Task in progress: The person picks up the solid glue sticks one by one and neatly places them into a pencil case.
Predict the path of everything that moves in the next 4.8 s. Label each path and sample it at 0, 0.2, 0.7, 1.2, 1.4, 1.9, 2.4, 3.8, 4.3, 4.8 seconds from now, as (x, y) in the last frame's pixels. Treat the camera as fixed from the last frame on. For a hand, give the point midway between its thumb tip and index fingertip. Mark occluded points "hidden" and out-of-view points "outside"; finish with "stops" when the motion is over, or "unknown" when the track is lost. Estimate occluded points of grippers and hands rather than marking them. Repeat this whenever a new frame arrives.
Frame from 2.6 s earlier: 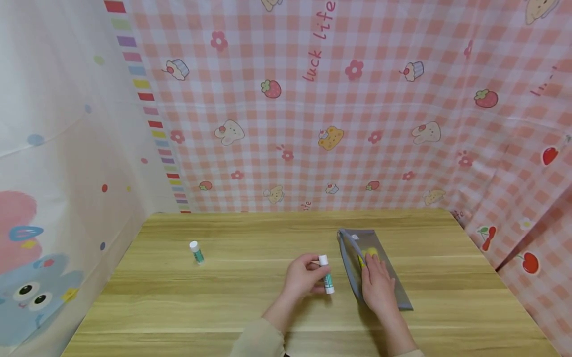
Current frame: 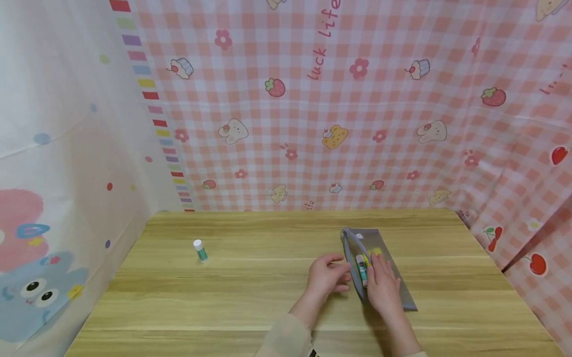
left hand: (344, 258) (340, 257) (330, 252) (315, 244) (309, 242) (294, 237) (282, 233) (221, 234) (202, 234) (196, 235)

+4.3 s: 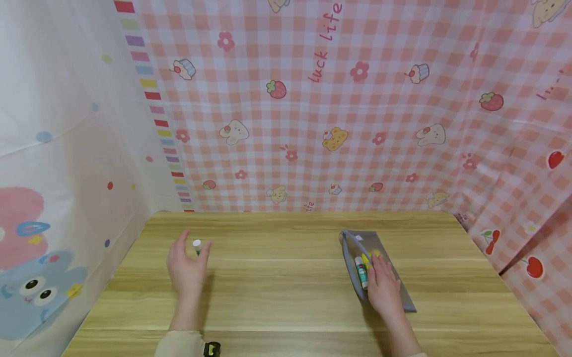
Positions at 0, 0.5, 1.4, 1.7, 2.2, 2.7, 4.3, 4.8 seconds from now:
green and white glue stick: (198, 250) (198, 250) (200, 251) (201, 252) (200, 252) (207, 252) (258, 252) (280, 251)
left hand: (202, 234) (196, 235) (203, 242) (203, 244) (203, 245) (208, 244) (258, 243) (279, 242)

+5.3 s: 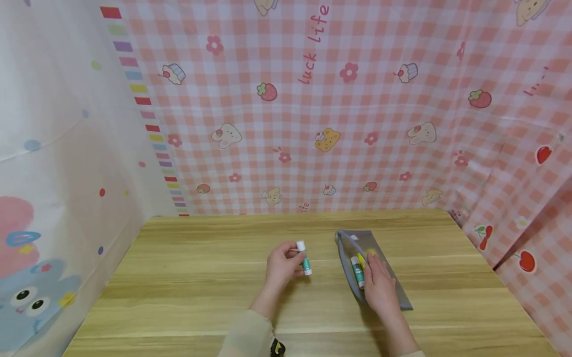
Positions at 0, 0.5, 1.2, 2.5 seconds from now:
green and white glue stick: (304, 258) (323, 265) (343, 268) (357, 269)
left hand: (301, 248) (320, 254) (340, 257) (349, 261)

